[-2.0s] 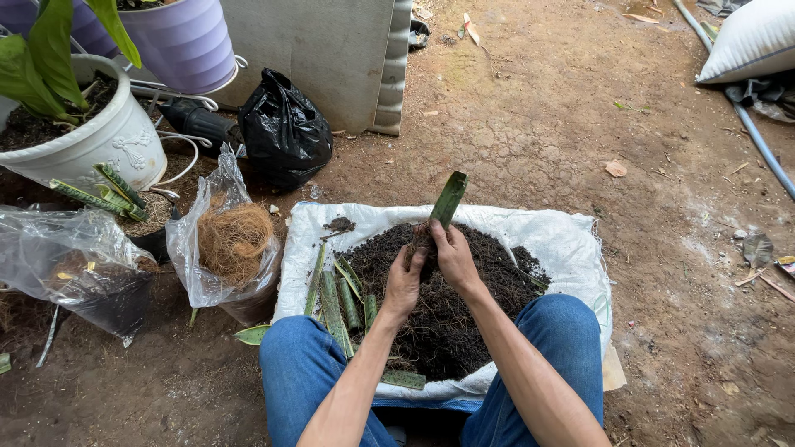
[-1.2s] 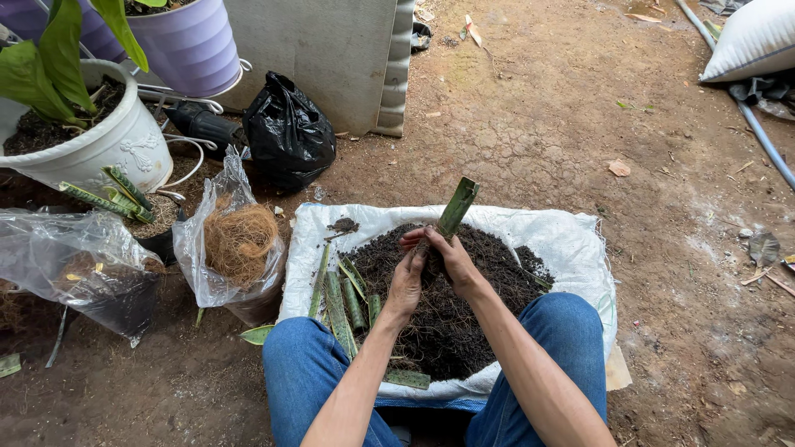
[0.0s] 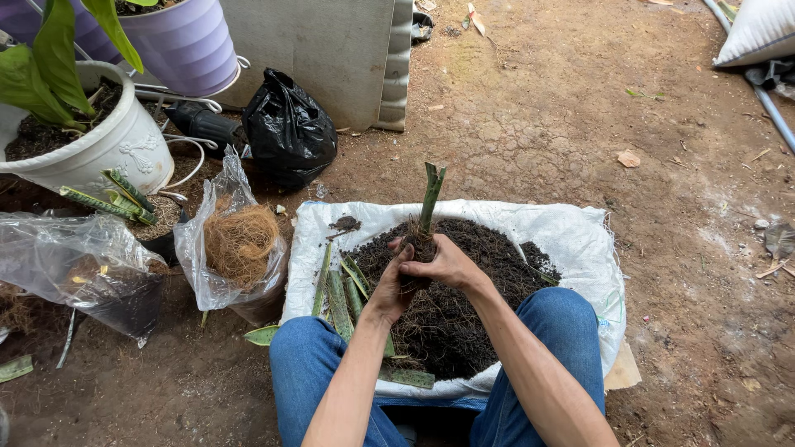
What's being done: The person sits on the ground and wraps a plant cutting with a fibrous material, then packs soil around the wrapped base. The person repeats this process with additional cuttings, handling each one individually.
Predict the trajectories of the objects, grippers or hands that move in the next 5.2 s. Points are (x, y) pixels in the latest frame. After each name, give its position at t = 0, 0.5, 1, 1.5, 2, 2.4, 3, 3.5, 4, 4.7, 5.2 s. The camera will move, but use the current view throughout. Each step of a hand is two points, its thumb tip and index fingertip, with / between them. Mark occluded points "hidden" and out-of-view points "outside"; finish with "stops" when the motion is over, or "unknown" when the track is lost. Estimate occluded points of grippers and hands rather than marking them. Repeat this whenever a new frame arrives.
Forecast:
green snake plant cutting with fiber and soil wrapped base: (425, 227) (433, 222) (431, 224) (444, 212) (429, 207) (446, 229) (449, 233) (448, 235) (464, 224) (442, 232) (439, 231)
left hand: (404, 252)/(423, 250) (377, 239)/(420, 240) (380, 241)/(401, 238) (392, 242)/(407, 238) (432, 252)/(402, 224) (448, 258)/(421, 236) (451, 264)/(418, 228) (449, 266)/(414, 225) (439, 262)/(413, 222) (445, 271)/(402, 219) (428, 255)/(419, 249)
right hand: (404, 273)/(397, 246) (417, 254)/(417, 245) (417, 250)/(417, 237) (430, 240)/(437, 238) (453, 219)/(426, 215) (416, 242)/(427, 205) (417, 245)/(413, 235) (416, 245)/(413, 233) (439, 226)/(438, 231) (417, 233)/(407, 227) (415, 239)/(411, 221)

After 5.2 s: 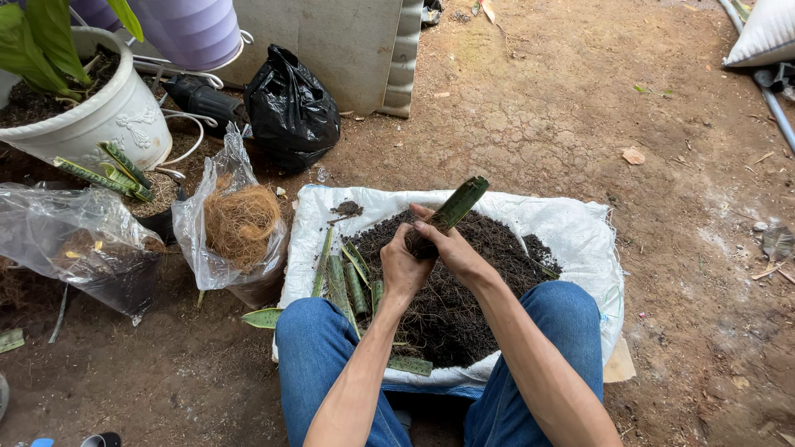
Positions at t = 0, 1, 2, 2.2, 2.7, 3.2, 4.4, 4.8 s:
green snake plant cutting with fiber and soil wrapped base: (442, 220) (446, 221) (457, 216) (456, 218) (459, 219) (435, 232) (430, 217) (415, 218)
left hand: (430, 243)/(421, 237) (452, 257)/(448, 250) (448, 261)/(430, 233) (434, 256)/(434, 250) (440, 252)/(438, 255) (435, 282)/(433, 268) (436, 253)/(421, 205) (424, 257)/(425, 239)
right hand: (419, 227)/(414, 208) (414, 258)/(404, 238) (431, 221)/(428, 227) (427, 225)/(421, 230) (426, 225)/(423, 229) (407, 269)/(404, 256) (399, 235)/(403, 237) (398, 253)/(411, 218)

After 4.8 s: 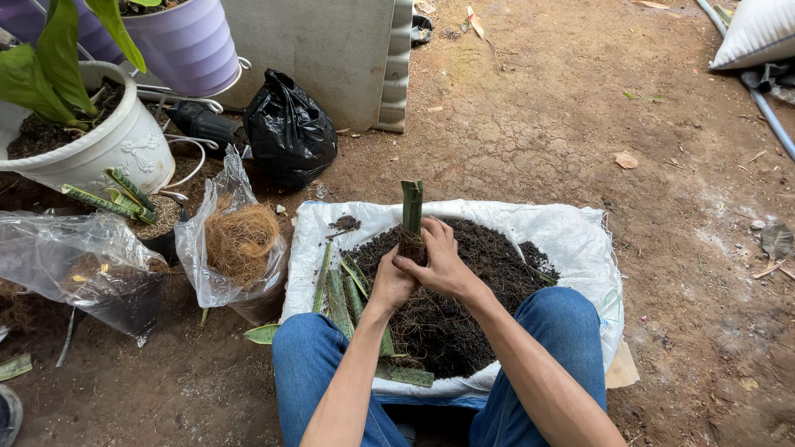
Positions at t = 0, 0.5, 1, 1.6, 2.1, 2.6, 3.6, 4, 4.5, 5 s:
green snake plant cutting with fiber and soil wrapped base: (411, 231) (395, 226) (359, 231) (377, 242) (390, 239) (393, 233) (405, 235) (427, 246) (436, 242) (436, 248)
left hand: (422, 268)/(422, 251) (417, 252)/(406, 245) (398, 250)/(383, 254) (410, 261)/(394, 258) (423, 261)/(405, 251) (426, 260)/(411, 254) (432, 265)/(404, 249) (449, 276)/(425, 259) (436, 267)/(431, 250) (446, 275)/(433, 259)
right hand: (396, 266)/(408, 231) (435, 238)/(453, 202) (453, 279)/(472, 247) (436, 330)/(426, 310) (482, 299)/(484, 283) (487, 304)/(483, 281) (492, 283)/(492, 275) (485, 269)/(478, 272) (465, 278)/(468, 268) (461, 285)/(457, 267)

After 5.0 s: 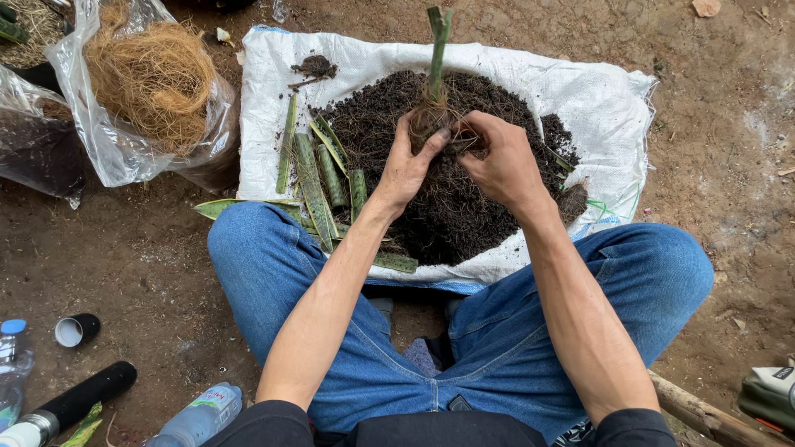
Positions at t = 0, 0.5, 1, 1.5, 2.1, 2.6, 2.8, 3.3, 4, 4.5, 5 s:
green snake plant cutting with fiber and soil wrapped base: (434, 99) (391, 84) (486, 91) (510, 76) (515, 58) (461, 47) (442, 53) (514, 34) (473, 22) outside (500, 18)
left hand: (442, 139)/(426, 114) (411, 114)/(393, 97) (436, 129)/(469, 117) (485, 125)/(433, 60) (424, 88)/(453, 62) (390, 70)/(440, 60) (381, 73)/(433, 62) (419, 70)/(475, 57) (353, 42)/(391, 15) (382, 2)/outside (396, 27)/(428, 6)
right hand: (459, 153)/(458, 128) (499, 157)/(496, 141) (470, 101)/(471, 87) (480, 82)/(466, 102) (485, 66)/(477, 83) (427, 83)/(441, 62) (408, 124)/(437, 53) (466, 87)/(493, 52) (418, 67)/(426, 56) (449, 41)/(455, 1) (442, 50)/(452, 44)

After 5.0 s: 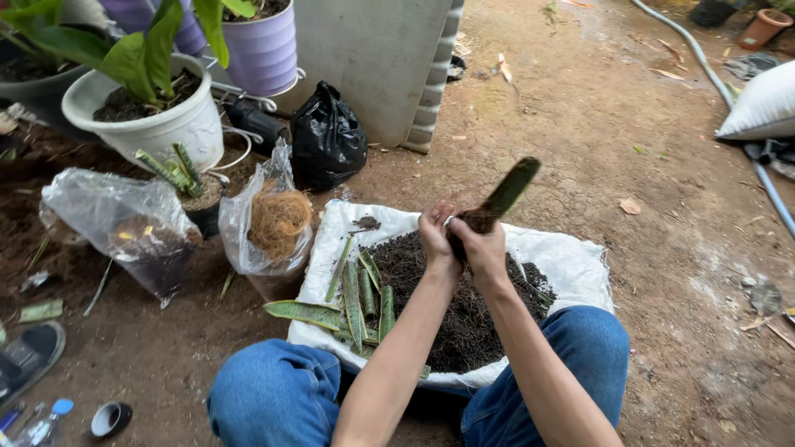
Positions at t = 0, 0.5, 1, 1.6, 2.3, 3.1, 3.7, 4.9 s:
green snake plant cutting with fiber and soil wrapped base: (488, 212) (472, 179) (479, 220) (501, 213) (472, 223) (455, 210) (469, 224) (461, 218)
left hand: (427, 214)/(446, 205) (437, 188)/(459, 181) (439, 222)/(455, 210) (461, 222)/(483, 222) (429, 231)/(455, 214) (415, 223)/(437, 209) (417, 240)/(441, 219) (411, 235)/(427, 216)
right hand: (454, 226)/(460, 224) (451, 194)/(449, 195) (452, 231)/(451, 233) (477, 217)/(476, 231) (449, 231)/(449, 235) (442, 221)/(437, 216) (445, 227)/(446, 238) (444, 228)/(448, 229)

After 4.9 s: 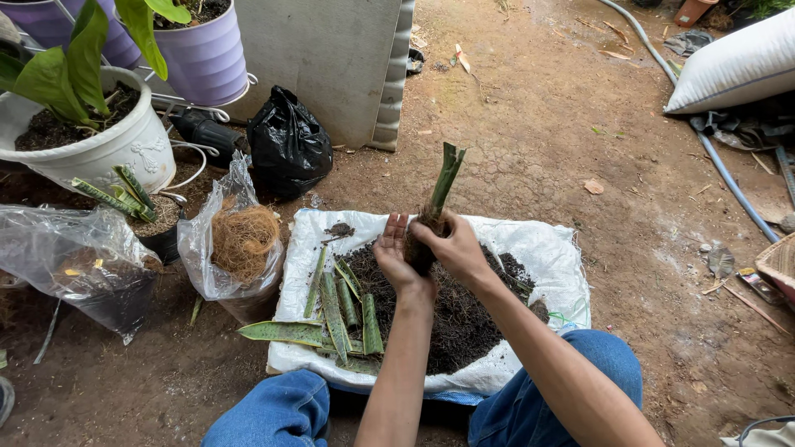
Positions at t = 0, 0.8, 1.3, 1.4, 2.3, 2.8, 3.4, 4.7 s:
green snake plant cutting with fiber and soil wrapped base: (432, 216) (466, 199) (461, 168) (469, 162) (453, 181) (450, 188) (442, 192) (442, 173)
left hand: (384, 238)/(398, 217) (398, 220)/(420, 199) (388, 169)/(407, 164) (389, 162)/(415, 158) (400, 186)/(431, 172) (401, 190)/(430, 181) (402, 188)/(426, 176) (460, 189)/(459, 195)
right hand: (416, 229)/(421, 229) (452, 201)/(445, 211) (444, 179)/(441, 163) (448, 165)/(445, 166) (432, 193)/(428, 190) (431, 193)/(436, 213) (424, 203)/(420, 204) (497, 173)/(470, 159)

